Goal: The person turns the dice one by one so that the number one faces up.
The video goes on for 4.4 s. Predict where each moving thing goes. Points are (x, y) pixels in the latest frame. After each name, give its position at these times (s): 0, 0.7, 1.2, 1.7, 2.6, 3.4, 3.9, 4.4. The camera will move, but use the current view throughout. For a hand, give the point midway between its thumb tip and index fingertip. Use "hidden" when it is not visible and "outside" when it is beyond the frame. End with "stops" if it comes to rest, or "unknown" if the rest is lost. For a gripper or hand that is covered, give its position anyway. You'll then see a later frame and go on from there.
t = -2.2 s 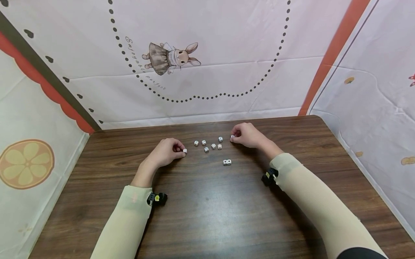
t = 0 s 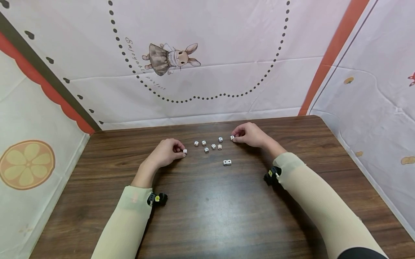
small white die: (233, 137) (233, 138) (233, 141) (233, 148) (235, 160) stops
right hand: (230, 138) (231, 139) (231, 142) (232, 149) (233, 163) (232, 164) (232, 164) (231, 157)

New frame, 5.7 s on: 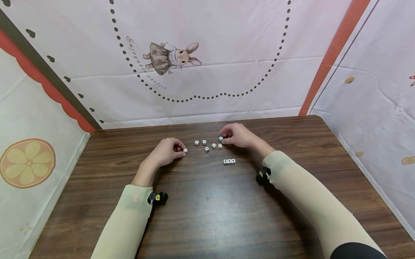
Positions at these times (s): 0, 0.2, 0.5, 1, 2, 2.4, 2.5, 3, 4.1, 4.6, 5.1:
small white die: (221, 139) (221, 139) (221, 139) (225, 136) (229, 137) stops
right hand: (219, 138) (217, 139) (217, 140) (223, 137) (225, 138) stops

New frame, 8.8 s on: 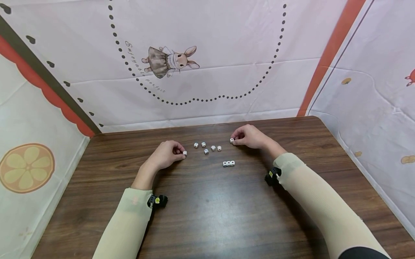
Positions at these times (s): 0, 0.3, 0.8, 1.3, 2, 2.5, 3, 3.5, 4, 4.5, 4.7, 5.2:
small white die: (232, 140) (232, 140) (232, 140) (233, 140) (235, 144) (238, 153) (239, 160) stops
right hand: (230, 142) (231, 142) (231, 142) (231, 142) (234, 146) (237, 155) (238, 162) (237, 164) stops

